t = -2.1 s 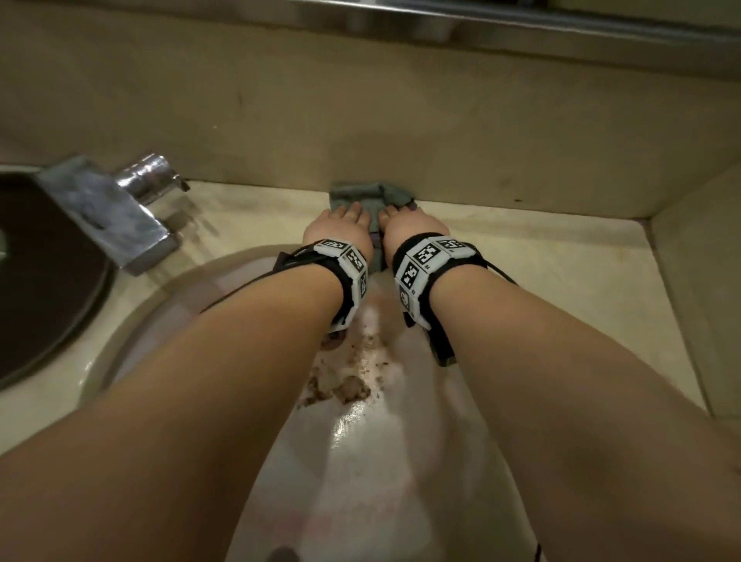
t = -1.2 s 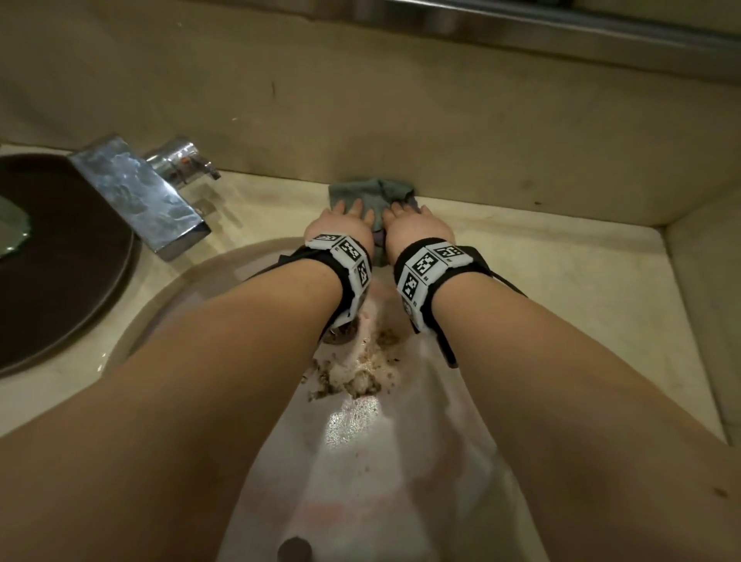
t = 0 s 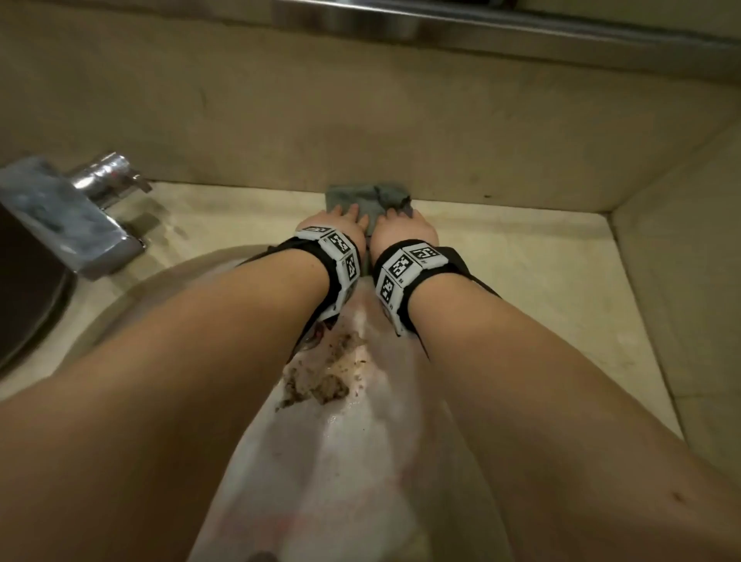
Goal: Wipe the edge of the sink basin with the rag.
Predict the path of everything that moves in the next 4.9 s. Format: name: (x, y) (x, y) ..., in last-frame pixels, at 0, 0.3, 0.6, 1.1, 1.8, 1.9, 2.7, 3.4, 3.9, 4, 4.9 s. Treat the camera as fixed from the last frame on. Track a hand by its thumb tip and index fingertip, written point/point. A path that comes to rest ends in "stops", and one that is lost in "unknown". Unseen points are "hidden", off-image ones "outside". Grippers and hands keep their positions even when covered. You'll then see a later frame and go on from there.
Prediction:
grey-green rag: (369, 219) (400, 220) (433, 221) (516, 233) (569, 243) (572, 252) (588, 321) (599, 393) (596, 464) (598, 477) outside
left hand: (352, 267)/(364, 209) (385, 267)/(395, 209) (422, 261)/(427, 210) (482, 275)/(508, 223) (520, 279)/(559, 235) (519, 286)/(559, 243) (544, 357)/(575, 309) (545, 424)/(588, 372) (531, 494)/(585, 442) (531, 508)/(587, 454) outside
right hand: (371, 236)/(380, 212) (406, 236)/(411, 211) (440, 233)/(443, 214) (522, 243)/(529, 225) (569, 257)/(580, 239) (566, 266)/(583, 248) (597, 351)/(599, 311) (608, 425)/(617, 381) (604, 505)/(614, 451) (603, 521)/(616, 463) outside

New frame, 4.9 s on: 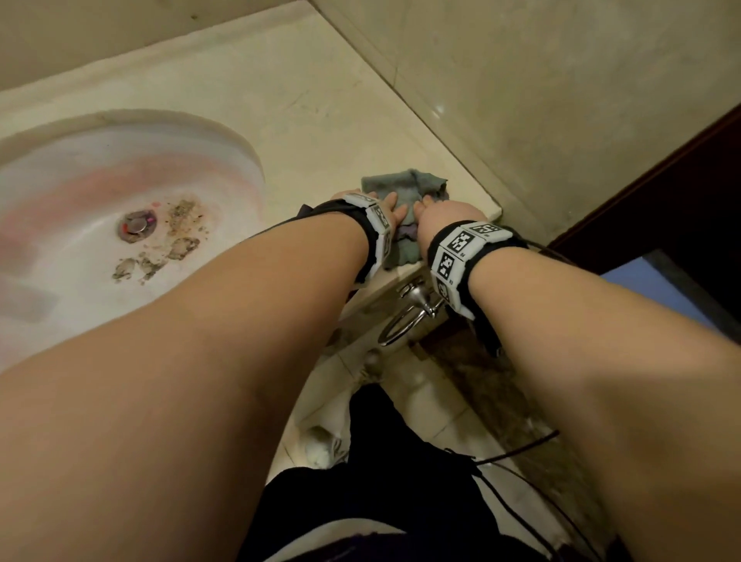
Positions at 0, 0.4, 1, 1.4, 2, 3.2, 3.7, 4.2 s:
grey-green rag: (406, 211) (426, 217) (454, 198) (412, 159) (374, 108) (386, 214) (405, 244) (442, 216)
left hand: (365, 252)/(404, 203) (389, 270)/(420, 210) (430, 233)/(453, 189) (395, 195)/(409, 151) (367, 146)/(368, 105) (367, 269)/(377, 203) (400, 256)/(378, 208) (448, 234)/(418, 197)
right hand: (422, 231)/(419, 197) (445, 238)/(439, 208) (461, 223)/(466, 185) (420, 183)/(421, 145) (385, 123)/(383, 95) (400, 223)/(410, 216) (422, 249)/(404, 221) (449, 233)/(442, 196)

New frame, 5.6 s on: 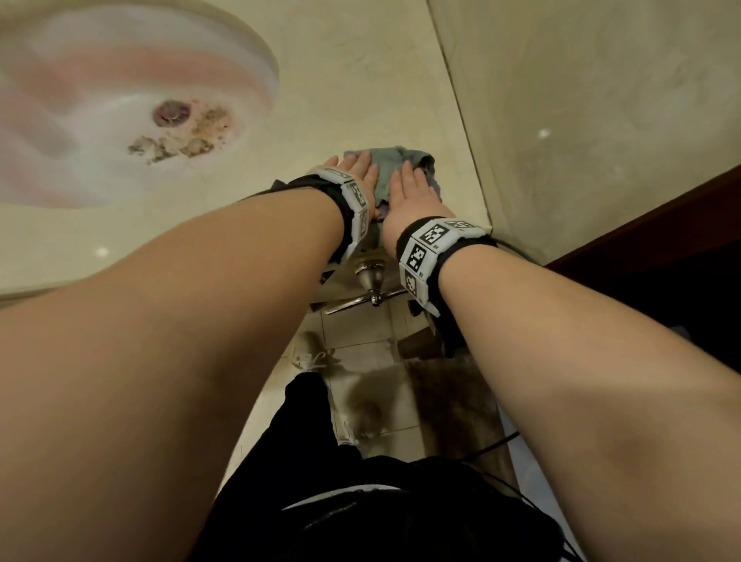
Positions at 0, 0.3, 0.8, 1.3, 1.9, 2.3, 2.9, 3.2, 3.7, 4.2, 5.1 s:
grey-green rag: (388, 188) (423, 168) (430, 147) (358, 167) (407, 136) (428, 108) (378, 128) (367, 143) (405, 101) (422, 74) (374, 104)
left hand: (383, 208)/(371, 159) (415, 186)/(410, 142) (424, 163)/(423, 124) (358, 181)/(347, 139) (401, 148)/(395, 109) (421, 121)/(425, 85) (377, 140)/(366, 101) (365, 159)/(349, 119) (398, 117)/(395, 79) (410, 95)/(415, 59) (368, 119)/(359, 82)
right hand: (385, 208)/(399, 167) (421, 194)/(434, 150) (420, 168)/(445, 133) (355, 186)/(371, 143) (399, 150)/(419, 121) (416, 125)/(441, 97) (374, 147)/(392, 108) (367, 162)/(378, 123) (398, 119)/(418, 89) (408, 85)/(430, 62) (367, 116)/(386, 86)

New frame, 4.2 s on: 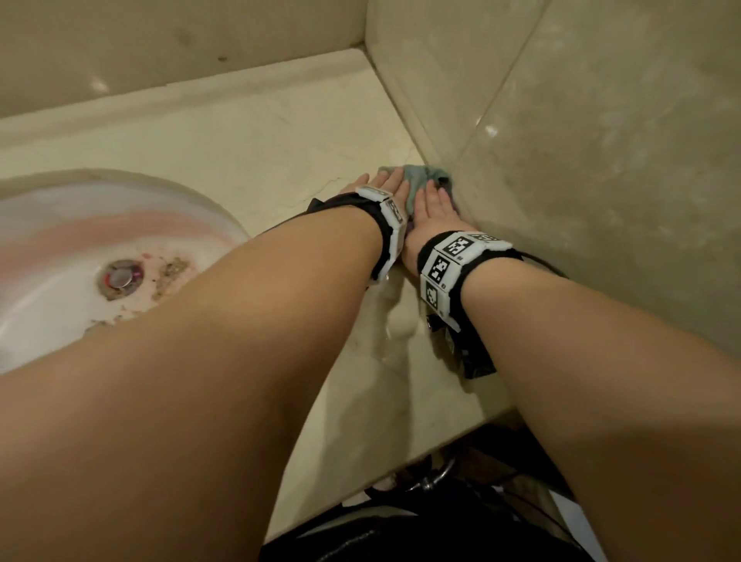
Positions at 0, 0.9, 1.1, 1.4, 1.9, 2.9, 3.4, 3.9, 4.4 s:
grey-green rag: (415, 200) (372, 251) (376, 236) (379, 193) (372, 136) (377, 184) (352, 123) (342, 80) (321, 88)
left hand: (406, 224)/(400, 177) (369, 270)/(347, 223) (364, 260)/(351, 211) (369, 214)/(360, 169) (362, 168)/(355, 120) (373, 204)/(364, 156) (352, 141)/(339, 102) (340, 97)/(330, 63) (319, 105)/(306, 71)
right hand: (406, 224)/(421, 186) (371, 275)/(381, 228) (374, 260)/(385, 218) (378, 215)/(390, 176) (369, 155)/(383, 123) (376, 202)/(387, 165) (348, 143)/(362, 108) (339, 98)/(353, 67) (314, 103)/(331, 73)

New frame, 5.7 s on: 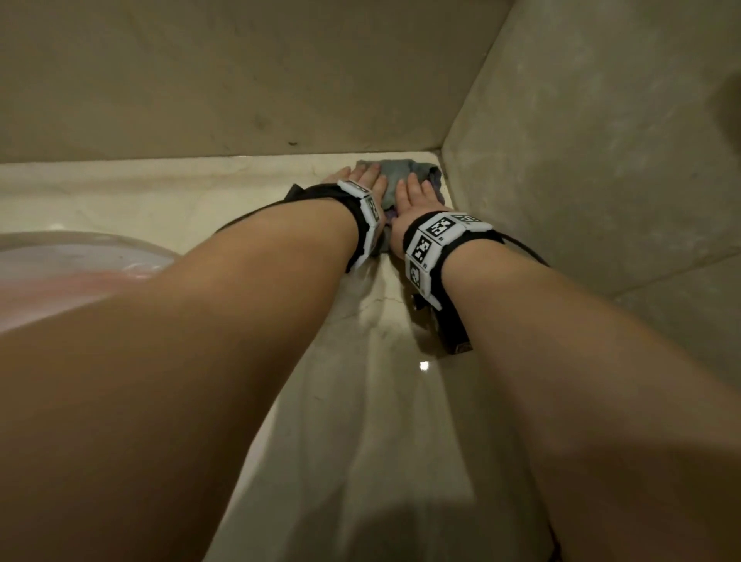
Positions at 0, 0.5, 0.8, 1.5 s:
grey-green rag: (394, 195) (279, 185) (280, 189) (335, 195)
left hand: (384, 218)/(379, 173) (277, 202)/(264, 160) (276, 211)/(262, 163) (329, 215)/(319, 169)
right hand: (387, 216)/(402, 180) (272, 210)/(289, 167) (279, 211)/(296, 173) (328, 218)/(341, 178)

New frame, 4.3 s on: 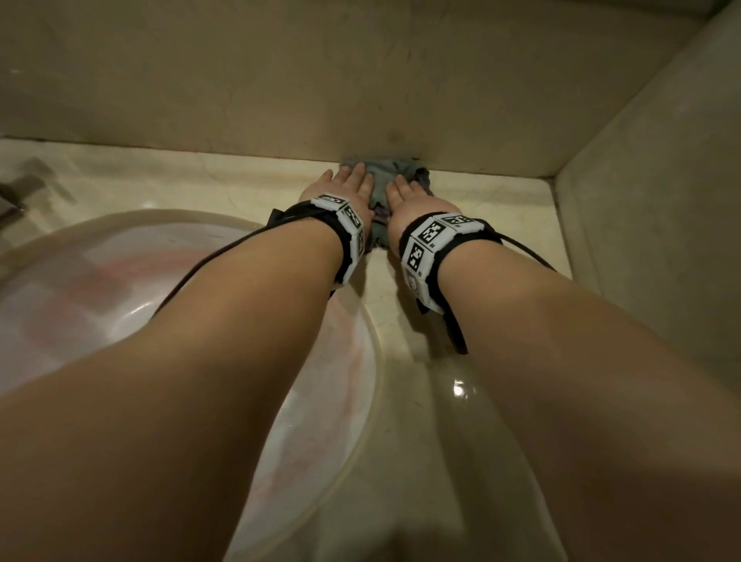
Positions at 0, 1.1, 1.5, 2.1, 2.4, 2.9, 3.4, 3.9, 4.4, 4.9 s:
grey-green rag: (381, 195) (482, 210) (488, 226) (506, 294) (516, 329) (526, 421) (527, 534) outside outside outside
left hand: (370, 208)/(365, 169) (473, 223)/(470, 184) (473, 242)/(474, 195) (494, 312)/(494, 258) (500, 347)/(500, 289) (515, 441)/(515, 374) outside/(527, 484) outside/(411, 532) outside/(350, 532) outside
right hand: (392, 221)/(392, 178) (484, 238)/(495, 192) (492, 257)/(501, 207) (512, 326)/(520, 274) (520, 364)/(531, 308) (534, 461)/(544, 390) outside/(546, 491) outside/(437, 516) outside/(385, 536) outside

